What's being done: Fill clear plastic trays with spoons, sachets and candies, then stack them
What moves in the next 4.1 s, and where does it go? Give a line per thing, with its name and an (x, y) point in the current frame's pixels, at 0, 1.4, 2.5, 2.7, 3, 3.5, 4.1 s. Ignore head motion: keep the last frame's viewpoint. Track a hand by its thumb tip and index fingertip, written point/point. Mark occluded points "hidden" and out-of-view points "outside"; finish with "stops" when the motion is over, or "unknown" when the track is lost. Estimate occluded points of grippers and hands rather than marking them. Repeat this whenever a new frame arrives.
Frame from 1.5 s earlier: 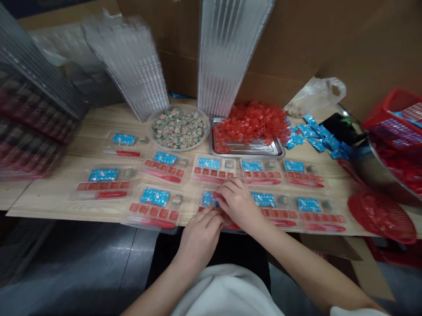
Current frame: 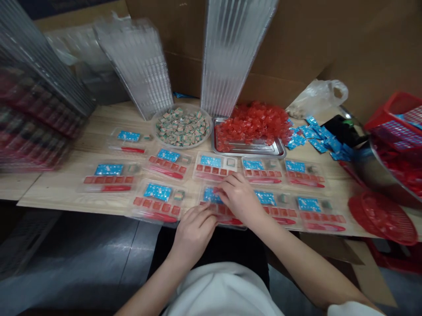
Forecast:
handful of red candies: hidden (231, 201) hidden hidden hidden hidden (120, 147)
left hand: (214, 221)/(220, 220) (228, 196)/(223, 197) (207, 221)/(212, 215) (207, 223)/(214, 217) (205, 216)/(210, 212) (217, 206)/(222, 203) (101, 139)/(103, 142)
right hand: (217, 190)/(217, 192) (235, 209)/(233, 196) (211, 189)/(208, 191) (206, 190)/(203, 188) (261, 189)/(256, 177) (258, 195)/(249, 181) (146, 148)/(144, 146)

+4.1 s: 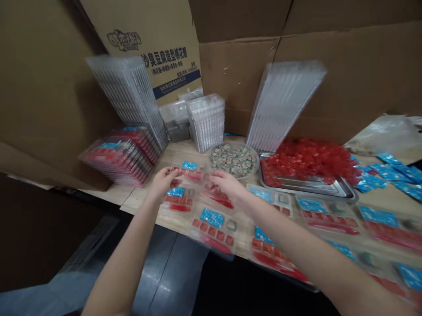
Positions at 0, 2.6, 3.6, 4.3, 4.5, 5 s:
clear tray with blue sachet and red spoon: (190, 173) (213, 228) (214, 194) (284, 252) (291, 252) (275, 199)
filled clear candy tray: (214, 230) (211, 240) hidden hidden hidden hidden
filled clear candy tray: (219, 195) (219, 195) (211, 204) hidden hidden hidden
filled clear candy tray: (277, 253) (277, 253) (277, 253) (266, 261) (266, 259) hidden
filled clear candy tray: (272, 200) (272, 200) (272, 200) (272, 200) (272, 200) (263, 210)
left hand: (182, 170)/(179, 171) (197, 227)/(195, 217) (202, 193)/(200, 187) (270, 252)/(252, 228) unknown
right hand: (209, 179)/(208, 177) (246, 262)/(240, 241) (233, 209)/(230, 198) (348, 304)/(327, 260) (345, 287)/(326, 252) (313, 216)/(303, 203)

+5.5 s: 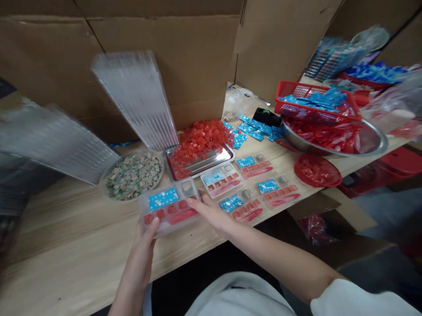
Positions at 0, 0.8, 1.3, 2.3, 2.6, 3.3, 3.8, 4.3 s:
clear tray with blue sachet and red spoon: (170, 205) (164, 213) stops
filled clear candy tray: (221, 181) (221, 181) (221, 181) (222, 179) (221, 179) (231, 176) (239, 164) (258, 160)
filled clear candy tray: (254, 166) (254, 166) (254, 166) (253, 166) (252, 164) (263, 161) (263, 163) (264, 166)
filled clear candy tray: (241, 207) (241, 207) (237, 219) (245, 216) stops
filled clear candy tray: (278, 190) (278, 193) (294, 213) (244, 211) stops
left hand: (157, 213)/(156, 204) (250, 238)/(253, 215) (240, 244)/(228, 218) (222, 184)/(205, 177) (217, 181)/(200, 175) (223, 174)/(209, 169) (233, 163)/(228, 160) (250, 153)/(243, 151)
right hand: (186, 198)/(186, 189) (294, 198)/(302, 192) (314, 214)/(311, 212) (265, 160)/(270, 163) (265, 158)/(267, 158) (276, 160)/(273, 161) (271, 161)/(269, 162) (276, 154)/(272, 156)

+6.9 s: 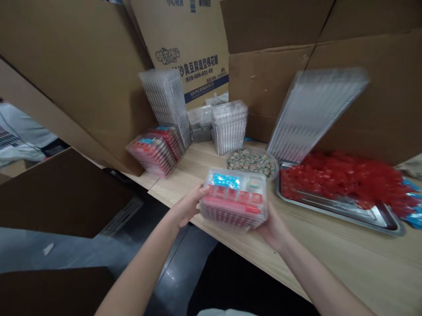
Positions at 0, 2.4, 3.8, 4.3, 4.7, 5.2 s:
clear tray with blue sachet and red spoon: (234, 195) (196, 137) stops
bunch of nested empty clear trays: (229, 110) (233, 99) (289, 231) (296, 233) (302, 234) (310, 236)
bunch of nested empty clear trays: hidden hidden (232, 117) (234, 107) (236, 100) (303, 225)
left hand: (208, 186)/(215, 186) (225, 103)/(218, 99) (232, 120)/(230, 116) unknown
right hand: (260, 194)/(242, 196) (244, 95)/(243, 102) (322, 235)/(308, 233) unknown

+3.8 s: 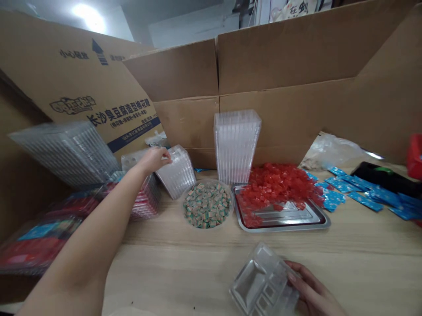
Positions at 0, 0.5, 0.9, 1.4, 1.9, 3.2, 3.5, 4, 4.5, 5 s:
bunch of nested empty clear trays: (264, 283) (270, 283) (276, 283) (283, 284) (315, 313) (284, 297) (284, 297) (292, 298) outside outside
bunch of nested empty clear trays: (173, 159) (172, 149) (171, 142) (272, 267) hidden hidden hidden hidden hidden hidden

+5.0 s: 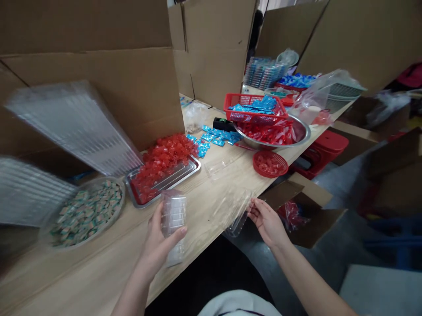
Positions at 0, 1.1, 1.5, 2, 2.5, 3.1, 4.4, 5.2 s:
bunch of nested empty clear trays: (174, 226) (171, 241) (128, 247) (161, 254) (132, 248) (110, 269) (113, 253) outside
empty clear plastic tray: (233, 211) (238, 192) stops
empty clear plastic tray: hidden hidden hidden hidden (184, 262) (194, 267) (148, 268) (148, 268)
empty clear plastic tray: hidden hidden hidden hidden hidden (165, 255) (156, 259) (118, 246)
left hand: (184, 222)/(164, 201) (186, 235)/(173, 208) (143, 239)/(121, 217) (179, 249)/(161, 216) (150, 249)/(126, 227) (169, 232)/(162, 212) (136, 256)/(113, 232) (135, 306)/(129, 259)
right hand: (254, 199)/(252, 200) (190, 207)/(190, 212) (206, 199)/(208, 199) (190, 221)/(188, 226) (216, 232)/(213, 237) (226, 233)/(225, 237) (179, 240)/(187, 240) (131, 286)/(132, 294)

